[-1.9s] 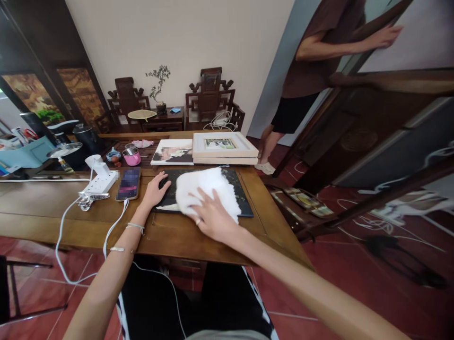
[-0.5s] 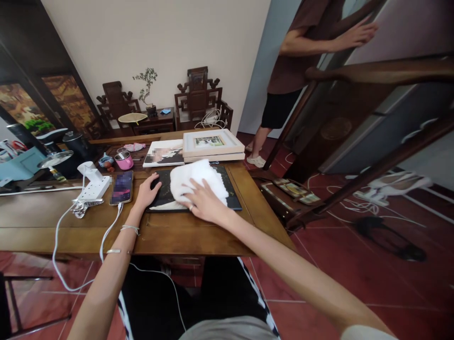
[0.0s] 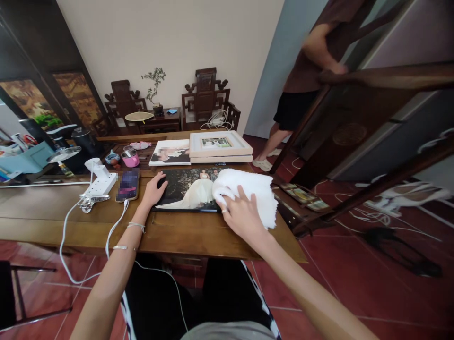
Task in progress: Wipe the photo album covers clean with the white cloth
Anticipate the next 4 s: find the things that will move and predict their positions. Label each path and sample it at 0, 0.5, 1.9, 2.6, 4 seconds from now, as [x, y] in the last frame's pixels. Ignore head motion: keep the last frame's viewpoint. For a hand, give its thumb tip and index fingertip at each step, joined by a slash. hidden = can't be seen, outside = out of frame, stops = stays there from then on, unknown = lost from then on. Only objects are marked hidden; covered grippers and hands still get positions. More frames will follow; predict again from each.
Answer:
white cloth: [245, 196] [191, 180] [182, 175] [230, 175] [236, 196]
left hand: [166, 182]/[167, 176] [161, 180]/[165, 173] [153, 171]/[158, 165] [171, 184]/[170, 174] [173, 185]/[173, 178]
right hand: [221, 203]/[218, 199] [175, 195]/[172, 190] [168, 193]/[162, 188] [216, 184]/[213, 182] [226, 214]/[221, 214]

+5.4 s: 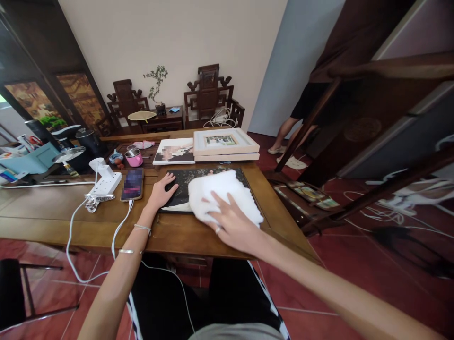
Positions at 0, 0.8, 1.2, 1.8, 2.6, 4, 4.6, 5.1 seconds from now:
white cloth: [223, 198] [214, 201] [249, 183] [228, 173] [252, 197] [203, 196] [208, 177] [219, 189]
right hand: [211, 219]/[202, 216] [205, 224]/[198, 223] [231, 192]/[227, 190] [214, 180]/[209, 178] [240, 215]/[235, 215] [190, 218]/[183, 215] [191, 191]/[188, 187] [205, 206]/[200, 203]

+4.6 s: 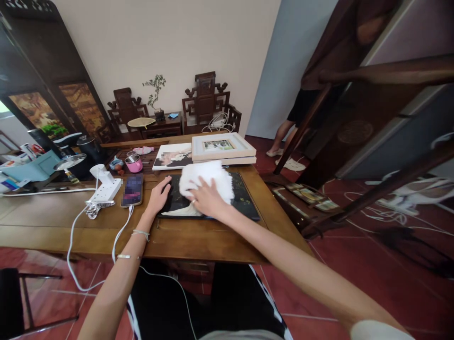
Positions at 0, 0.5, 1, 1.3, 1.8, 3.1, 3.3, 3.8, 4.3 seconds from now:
white cloth: [206, 182] [217, 193] [189, 172] [232, 173] [239, 204] [235, 188] [228, 210] [217, 182] [213, 183]
left hand: [169, 185]/[173, 177] [175, 189]/[178, 182] stops
right hand: [191, 196]/[187, 192] [204, 211]/[199, 207] [175, 181]/[176, 174] [218, 180]/[213, 178] [231, 227]/[223, 227] [224, 205]/[218, 201] [223, 236]/[215, 238] [203, 196]/[199, 192] [197, 198]/[193, 193]

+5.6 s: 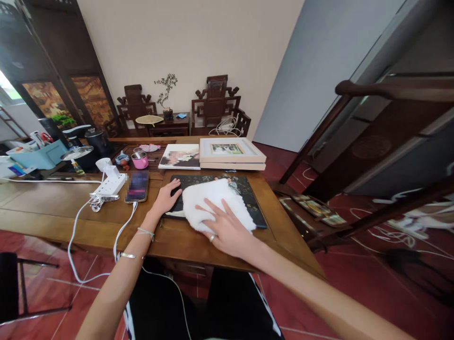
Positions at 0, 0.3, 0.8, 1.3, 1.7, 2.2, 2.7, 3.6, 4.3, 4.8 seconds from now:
white cloth: [216, 205] [213, 179] [226, 202] [201, 192] [233, 196] [200, 180] [247, 184] [249, 205] [245, 187] [243, 177]
left hand: [181, 190]/[183, 184] [182, 190]/[183, 183] [179, 189]/[184, 183] [172, 179]/[177, 172] [180, 185]/[185, 183] [182, 191]/[186, 185] stops
right hand: [205, 230]/[197, 226] [198, 189]/[194, 185] [219, 225]/[212, 225] [189, 212]/[181, 208] [220, 213]/[215, 210] [182, 182]/[183, 175] [232, 193]/[228, 191] [248, 225]/[251, 234] unknown

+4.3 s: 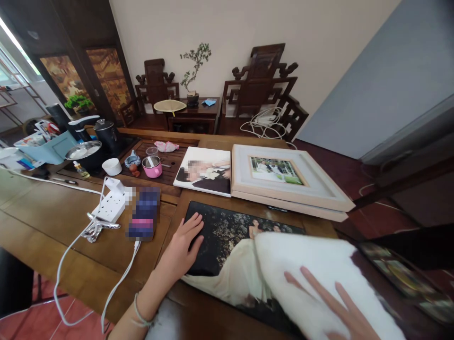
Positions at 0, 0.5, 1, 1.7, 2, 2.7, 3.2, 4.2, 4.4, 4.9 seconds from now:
white cloth: [315, 269] [310, 243] [336, 338] [285, 323] [272, 250] [267, 249] [273, 253] [310, 289] [230, 281] [311, 289]
left hand: [201, 237]/[210, 223] [202, 237]/[210, 225] [203, 241]/[207, 227] [201, 243]/[204, 228] [201, 243]/[204, 228] [200, 240]/[204, 226] [190, 233]/[204, 226] [190, 236]/[204, 223] [185, 229]/[197, 212] [200, 242]/[207, 230]

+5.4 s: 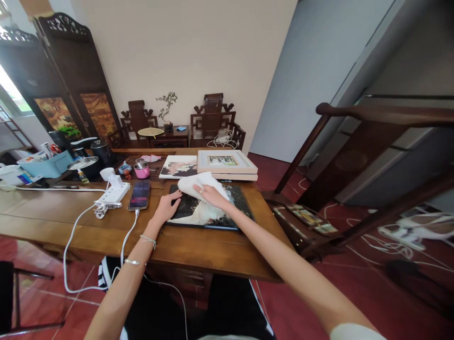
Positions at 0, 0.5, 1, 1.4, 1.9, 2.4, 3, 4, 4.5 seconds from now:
white cloth: [202, 187] [246, 221] [242, 194] [231, 216] [208, 196] [249, 213] [213, 195] [328, 197] [260, 206]
dark wedding photo panel with white back: [209, 206] [209, 206] [209, 206] [209, 206] [209, 206] [209, 206] [207, 201] [225, 200] [218, 206]
left hand: [180, 199]/[186, 195] [181, 199]/[185, 195] [180, 199]/[184, 194] [180, 199]/[184, 194] [178, 199]/[182, 192] [178, 194]/[174, 186] [150, 171]/[164, 164] [182, 197]/[184, 201] [179, 196]/[179, 201]
right hand: [193, 192]/[194, 186] [236, 241]/[233, 245] [228, 200]/[224, 198] [224, 234]/[220, 234] [196, 211]/[193, 207] [231, 229]/[230, 230] [207, 219]/[197, 211] [298, 199]/[318, 197] [266, 230]/[247, 229]

